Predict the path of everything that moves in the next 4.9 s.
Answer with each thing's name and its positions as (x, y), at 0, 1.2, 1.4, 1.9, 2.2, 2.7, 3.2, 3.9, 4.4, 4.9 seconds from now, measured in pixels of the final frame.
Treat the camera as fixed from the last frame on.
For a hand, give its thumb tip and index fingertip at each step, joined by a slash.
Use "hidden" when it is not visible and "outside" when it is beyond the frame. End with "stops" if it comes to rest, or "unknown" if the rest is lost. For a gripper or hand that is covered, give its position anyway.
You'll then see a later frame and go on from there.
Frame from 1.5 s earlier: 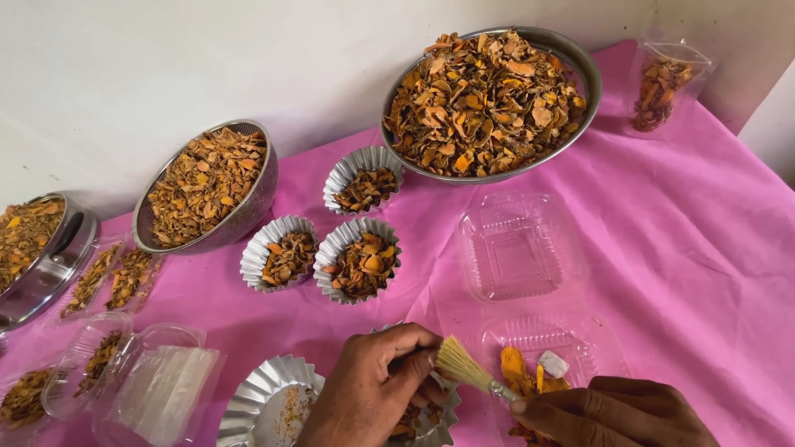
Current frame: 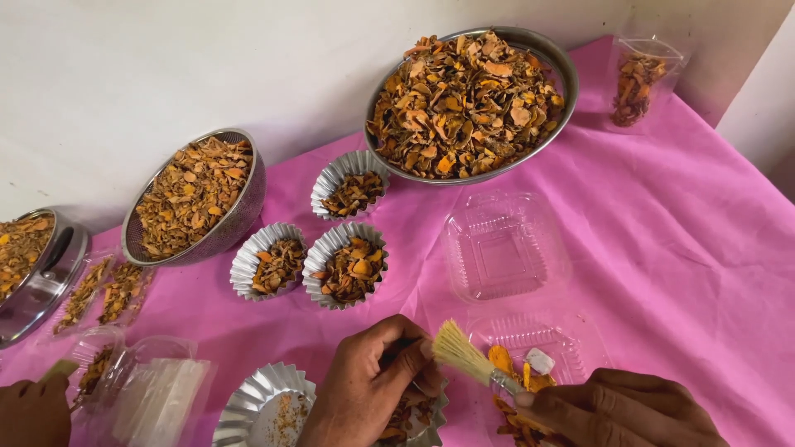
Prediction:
yellow-handled paintbrush: (524, 395) (512, 406) (533, 380) (549, 366) (542, 370) (538, 369) (527, 383) (520, 390) (521, 395) (514, 411)
left hand: (434, 348)/(434, 358) (431, 339)/(432, 360) (432, 342)/(431, 360) (502, 407)/(513, 367) (408, 385)/(403, 378) (407, 395)/(414, 382) (418, 362)/(419, 360) (438, 374)/(439, 368) (437, 366)/(432, 365) (435, 363)/(430, 365)
right hand: (548, 439)/(534, 393) (512, 422)/(509, 397) (537, 394)/(523, 367) (565, 365)/(549, 346) (556, 379)/(544, 354) (553, 377)/(541, 353) (545, 396)/(535, 367) (539, 418)/(523, 382) (524, 414)/(518, 382) (510, 432)/(513, 389)

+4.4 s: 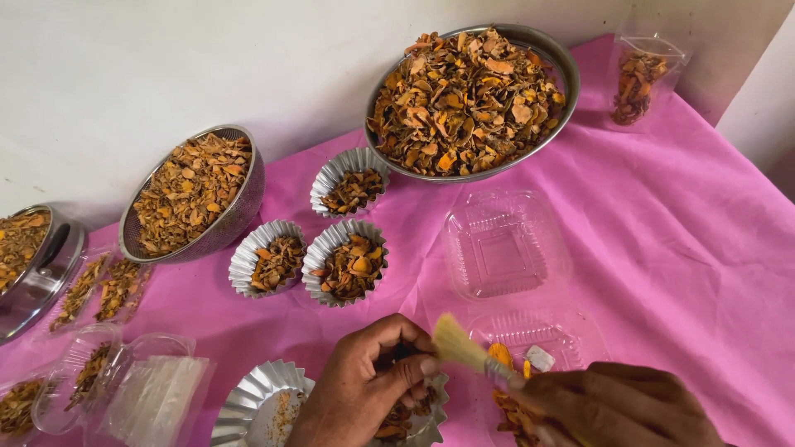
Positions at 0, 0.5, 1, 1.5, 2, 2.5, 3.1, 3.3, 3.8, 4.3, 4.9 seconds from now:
yellow-handled paintbrush: (524, 392) (517, 408) (543, 379) (545, 374) (544, 372) (543, 371) (581, 391) (601, 407) (637, 426) (621, 421) (608, 423)
left hand: (440, 363)/(434, 363) (437, 361)/(433, 362) (486, 387)/(502, 385) (504, 411)/(512, 404) (424, 370)/(427, 338) (418, 379)/(412, 362) (409, 446)/outside outside/(402, 444) (391, 437)/(390, 445) (385, 420)/(386, 427) (401, 359)/(423, 339)
right hand: (527, 412)/(522, 379) (513, 429)/(517, 386) (556, 391)/(552, 366) (559, 382)/(549, 356) (558, 388)/(549, 358) (556, 388)/(547, 355) (571, 409)/(551, 353) (586, 425)/(569, 367) (610, 434)/(594, 385) (600, 430)/(580, 382) (589, 436)/(569, 388)

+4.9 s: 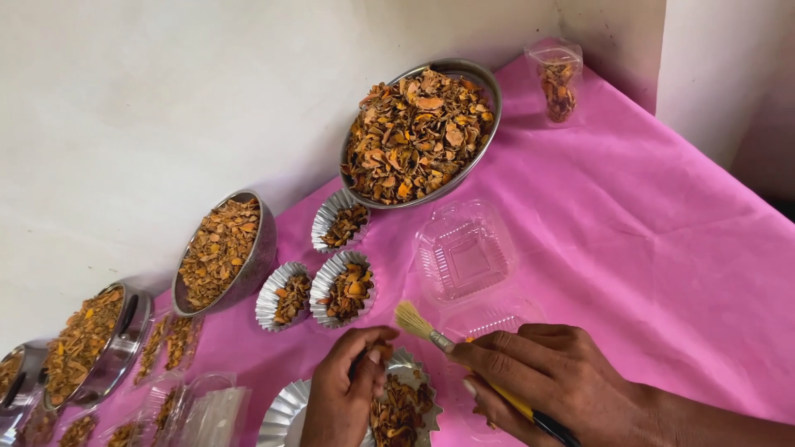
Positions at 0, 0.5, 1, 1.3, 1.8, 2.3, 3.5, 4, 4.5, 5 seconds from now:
yellow-handled paintbrush: (482, 372) (466, 360) (452, 374) (459, 382) (453, 373) (457, 379) (465, 364) (451, 378) (468, 356) (467, 358)
dried turmeric slice: hidden hidden hidden (384, 325) (392, 326) (400, 326) (392, 322) (396, 330) hidden hidden
left hand: (379, 357)/(397, 339) (371, 330)/(387, 326) (402, 347)/(410, 334) (386, 337)/(398, 328) (397, 338)/(405, 317) (398, 337)/(408, 322) (395, 333)/(408, 324) (400, 340)/(407, 318) (448, 370)/(451, 362) (416, 361)/(421, 359)
right hand: (470, 384)/(452, 351) (458, 377)/(455, 353) (456, 392)/(444, 361) (468, 392)/(456, 370) (456, 393)/(444, 364) (456, 392)/(453, 372) (469, 372)/(459, 353) (453, 394)/(443, 369) (474, 366)/(469, 340) (475, 374)/(469, 337)

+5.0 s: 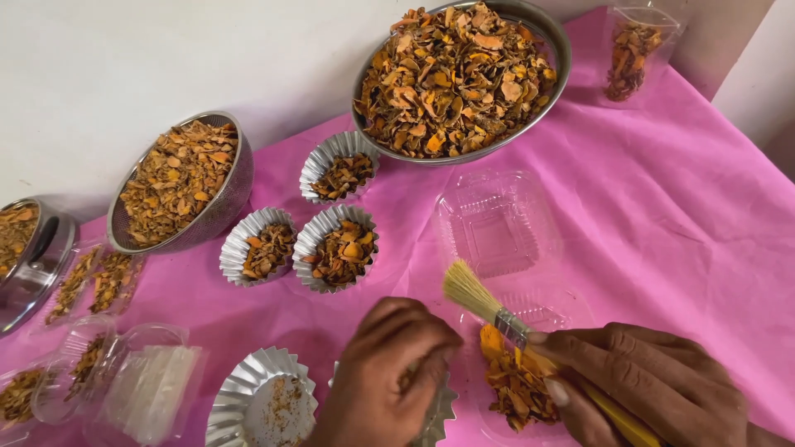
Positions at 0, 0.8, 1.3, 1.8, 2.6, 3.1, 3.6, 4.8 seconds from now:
yellow-handled paintbrush: (547, 360) (584, 399) (601, 428) (601, 415) (541, 398) (540, 415) (545, 418) (598, 373)
left hand: (456, 351)/(459, 348) (392, 423)/(387, 419) (389, 410)/(382, 413) (427, 320)/(427, 323) (441, 327)/(450, 318) (430, 326)/(438, 327) (428, 328)/(435, 332) (480, 365)/(483, 358)
right hand: (556, 382)/(550, 335) (574, 418)/(552, 362) (575, 434)/(555, 394) (582, 425)/(562, 385) (538, 419)/(532, 381) (541, 432)/(524, 399) (548, 437)/(538, 408) (586, 377)/(571, 336)

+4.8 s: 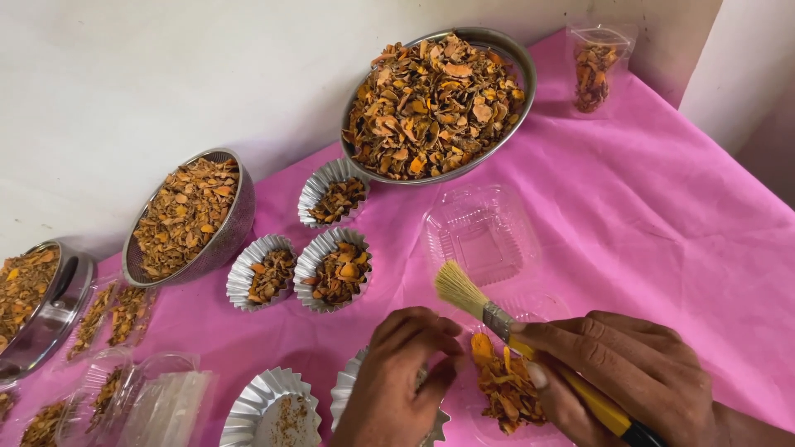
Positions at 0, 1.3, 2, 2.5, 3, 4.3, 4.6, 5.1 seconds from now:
yellow-handled paintbrush: (547, 358) (567, 376) (570, 383) (573, 384) (571, 385) (575, 387) (574, 388) (562, 403)
left hand: (462, 364)/(464, 357) (378, 426)/(375, 406) (389, 414)/(372, 419) (393, 411)/(375, 422) (391, 412)/(374, 417) (395, 409)/(391, 405) (395, 408)/(387, 413) (383, 377)/(386, 382)
right hand: (537, 363)/(522, 327) (543, 381)/(530, 349) (543, 388)/(530, 359) (545, 390)/(532, 360) (543, 390)/(530, 360) (547, 392)/(534, 363) (545, 390)/(532, 361) (539, 411)/(518, 380)

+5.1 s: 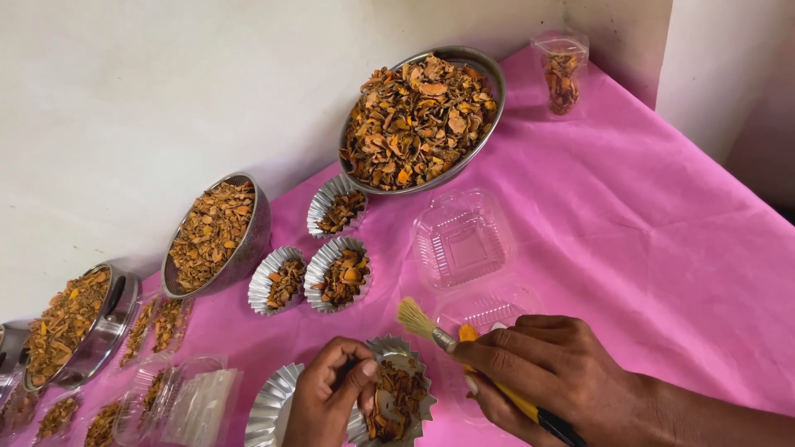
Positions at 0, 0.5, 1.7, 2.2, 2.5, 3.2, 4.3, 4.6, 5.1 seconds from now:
yellow-handled paintbrush: (487, 371) (483, 370) (461, 359) (466, 357) (465, 365) (472, 363) (475, 370) stops
left hand: (374, 367)/(376, 372) (361, 344)/(365, 352) (398, 318)/(416, 310) (410, 325)/(425, 321) (408, 324)/(417, 315) stops
right hand: (469, 378)/(451, 354) (469, 381)/(456, 357) (460, 369)/(454, 354) (469, 367)/(459, 344) (467, 373)/(455, 345) (472, 361)/(456, 348) (472, 370)/(459, 357) stops

